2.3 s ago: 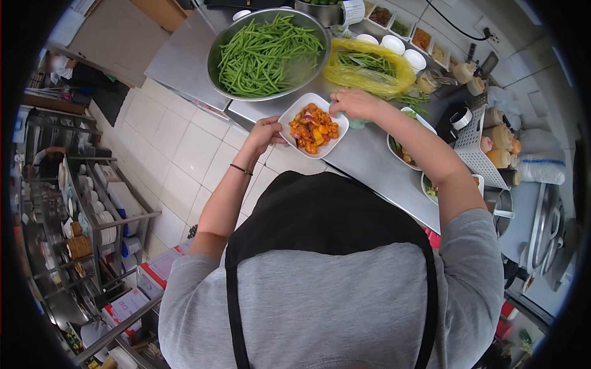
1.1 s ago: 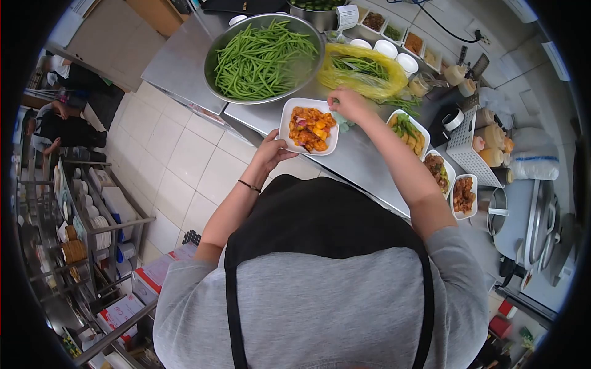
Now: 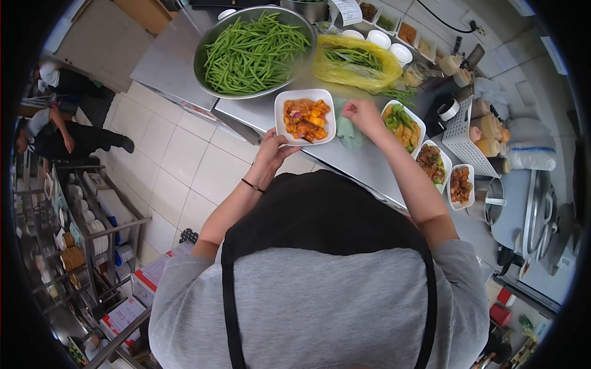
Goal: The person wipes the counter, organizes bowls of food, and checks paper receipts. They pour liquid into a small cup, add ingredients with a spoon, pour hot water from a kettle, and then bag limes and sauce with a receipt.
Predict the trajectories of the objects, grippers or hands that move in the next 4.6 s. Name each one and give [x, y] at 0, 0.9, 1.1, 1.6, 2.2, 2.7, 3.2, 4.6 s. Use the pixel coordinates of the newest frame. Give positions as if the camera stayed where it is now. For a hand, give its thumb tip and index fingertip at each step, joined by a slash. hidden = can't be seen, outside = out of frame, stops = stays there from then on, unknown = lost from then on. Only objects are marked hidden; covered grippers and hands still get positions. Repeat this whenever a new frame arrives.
white square bowl of orange sweet-and-sour food: [306, 118] [306, 116] [305, 116] [331, 113] [350, 109] stops
light green cloth: [349, 129] [349, 129] [358, 131] [405, 195] [438, 210] stops
left hand: [287, 137]/[285, 126] [288, 135]/[285, 125] [288, 135]/[286, 124] [307, 125]/[309, 115] [311, 123]/[315, 124] [244, 186]/[247, 186] [241, 184]/[242, 183] [251, 182]/[250, 182]
right hand: [343, 114]/[344, 113] [343, 125]/[339, 123] [349, 121]/[348, 115] [404, 203]/[405, 194] [465, 129]/[467, 126] [422, 39]/[421, 41] [419, 43]/[416, 48] [391, 123]/[383, 116]

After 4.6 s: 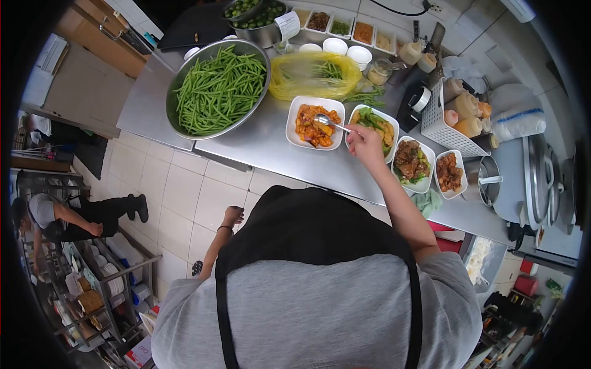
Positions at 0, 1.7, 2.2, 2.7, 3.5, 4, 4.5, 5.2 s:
white square bowl of orange sweet-and-sour food: [315, 125] [315, 125] [315, 125] [315, 125] [317, 125] [313, 132] [455, 212] [480, 242]
light green cloth: [426, 202] [426, 202] [426, 202] [426, 202] [426, 202] [426, 202] [433, 207] [490, 233]
left hand: [244, 208]/[243, 209] [240, 211]/[246, 207] [286, 166]/[276, 173] [276, 164]/[271, 167] [295, 136]/[301, 130] [283, 147]/[287, 132] [431, 214]/[434, 198] [467, 230]/[467, 227]
right hand: [354, 130]/[346, 125] [355, 76]/[362, 83] [356, 135]/[357, 134] [340, 146]/[344, 157] [386, 207]/[390, 202] [452, 233]/[454, 231] [437, 224]/[439, 220] [488, 237]/[491, 230]

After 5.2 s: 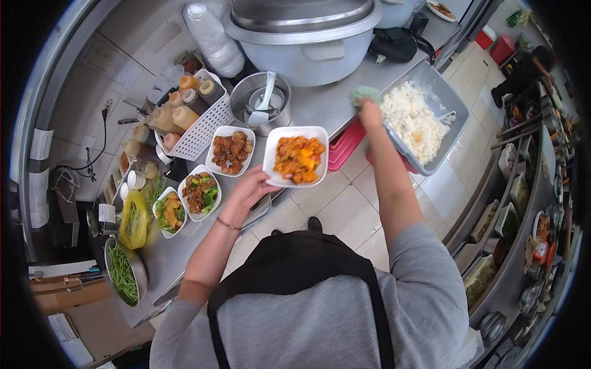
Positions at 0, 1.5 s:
white square bowl of orange sweet-and-sour food: [296, 158] [273, 135]
light green cloth: [365, 96] [226, 215]
left hand: [269, 173]/[276, 163] [165, 231]/[166, 225]
right hand: [364, 104]/[358, 95] [220, 222]/[212, 222]

